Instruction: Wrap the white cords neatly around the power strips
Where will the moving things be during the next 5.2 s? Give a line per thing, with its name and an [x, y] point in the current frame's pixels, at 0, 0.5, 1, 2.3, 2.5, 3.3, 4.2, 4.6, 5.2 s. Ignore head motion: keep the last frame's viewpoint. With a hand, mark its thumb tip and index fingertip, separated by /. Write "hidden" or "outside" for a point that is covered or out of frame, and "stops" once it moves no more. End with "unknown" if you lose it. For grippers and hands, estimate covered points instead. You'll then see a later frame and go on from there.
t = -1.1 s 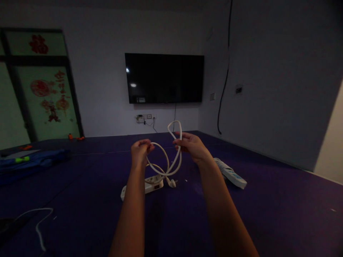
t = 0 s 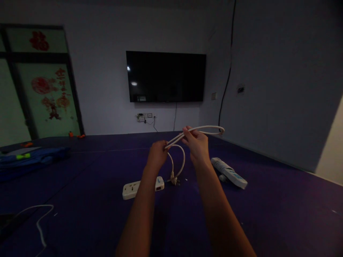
white Philips power strip with cord: [145, 187] [148, 186] [149, 186] [153, 188] stops
left hand: [170, 148]/[171, 146] [151, 142]/[152, 145] [148, 134]/[149, 138] [149, 137]/[153, 138] [151, 135]/[153, 137] [166, 137]/[163, 139] [168, 139]/[168, 138] [150, 134]/[152, 137] [163, 135]/[163, 130]
right hand: [183, 127]/[184, 128] [175, 138]/[175, 132] [168, 163]/[167, 157] [160, 164]/[168, 169] [159, 164]/[162, 167] [160, 151]/[163, 152] [179, 139]/[180, 142] [166, 152]/[170, 151] [171, 145]/[170, 143]

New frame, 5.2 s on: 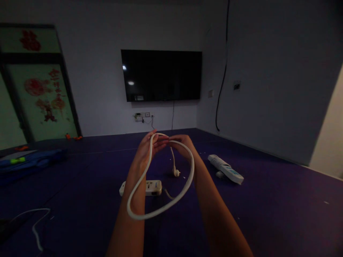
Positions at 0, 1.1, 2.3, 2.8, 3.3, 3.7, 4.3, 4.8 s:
white Philips power strip with cord: [149, 188] [145, 187] [137, 188] [147, 187] stops
left hand: [158, 134]/[159, 130] [132, 138]/[132, 134] [165, 140]/[168, 140] [163, 166]/[158, 151] [158, 163]/[152, 153] [159, 163]/[155, 154] stops
right hand: [167, 144]/[165, 142] [183, 144]/[180, 143] [165, 144]/[164, 146] [173, 150]/[171, 153] [184, 159]/[183, 153] [188, 166]/[193, 162] [192, 159]/[188, 151] [161, 164]/[158, 162]

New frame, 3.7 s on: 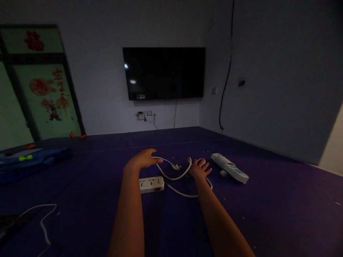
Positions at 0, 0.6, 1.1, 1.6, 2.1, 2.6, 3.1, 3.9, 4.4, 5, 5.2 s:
white Philips power strip with cord: [147, 186] [148, 185] [148, 185] [144, 186] [148, 163] [149, 132] [130, 121] [127, 118] [145, 125] stops
left hand: [162, 161]/[158, 153] [163, 161]/[158, 153] [161, 161]/[157, 153] [145, 155]/[138, 150] [145, 171]/[145, 151] [147, 144]/[138, 133] [138, 133]/[123, 128] [136, 130]/[123, 128] [146, 139]/[133, 126] [149, 136]/[136, 128] [148, 135]/[134, 128]
right hand: [191, 165]/[195, 161] [195, 158]/[190, 149] [164, 163]/[161, 160] [162, 194]/[156, 184] [162, 166]/[153, 157] [166, 147]/[170, 128] [159, 157]/[156, 156] unknown

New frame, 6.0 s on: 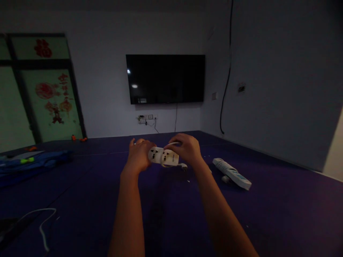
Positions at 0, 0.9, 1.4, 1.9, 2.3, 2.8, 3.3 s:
white Philips power strip with cord: [162, 156] [180, 152] [154, 128] [133, 131] [137, 131] [145, 126] [140, 129]
left hand: [149, 160]/[157, 150] [169, 167]/[171, 151] [156, 141]/[149, 134] [134, 143]/[122, 136] [139, 142]/[126, 134] [149, 138]/[137, 132] unknown
right hand: [165, 147]/[169, 146] [187, 136]/[186, 140] [172, 138]/[169, 144] [155, 149]/[155, 153] [160, 144]/[159, 146] [176, 138]/[174, 139] [168, 139]/[168, 142]

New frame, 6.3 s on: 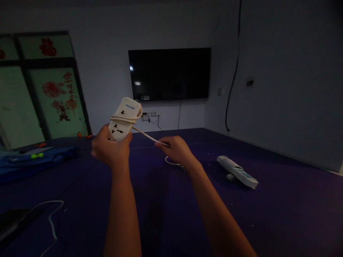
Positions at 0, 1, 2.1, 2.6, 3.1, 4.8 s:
white Philips power strip with cord: [124, 120] [173, 146] [199, 155] [190, 131] [149, 122] [198, 153]
left hand: [131, 133]/[114, 125] [159, 150]/[167, 140] [184, 163]/[188, 142] [184, 146]/[172, 121] unknown
right hand: [156, 145]/[158, 150] [177, 135]/[183, 136] [188, 136]/[184, 141] unknown

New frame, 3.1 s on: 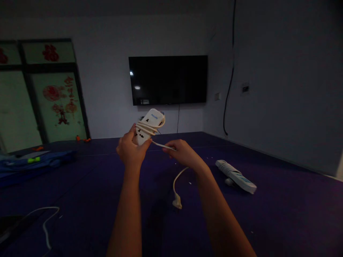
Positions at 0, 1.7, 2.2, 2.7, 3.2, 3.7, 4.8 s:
white Philips power strip with cord: [148, 126] [195, 158] [176, 132] [137, 120] [131, 123] [153, 132] [186, 171]
right hand: [164, 150]/[164, 155] [183, 138]/[183, 143] unknown

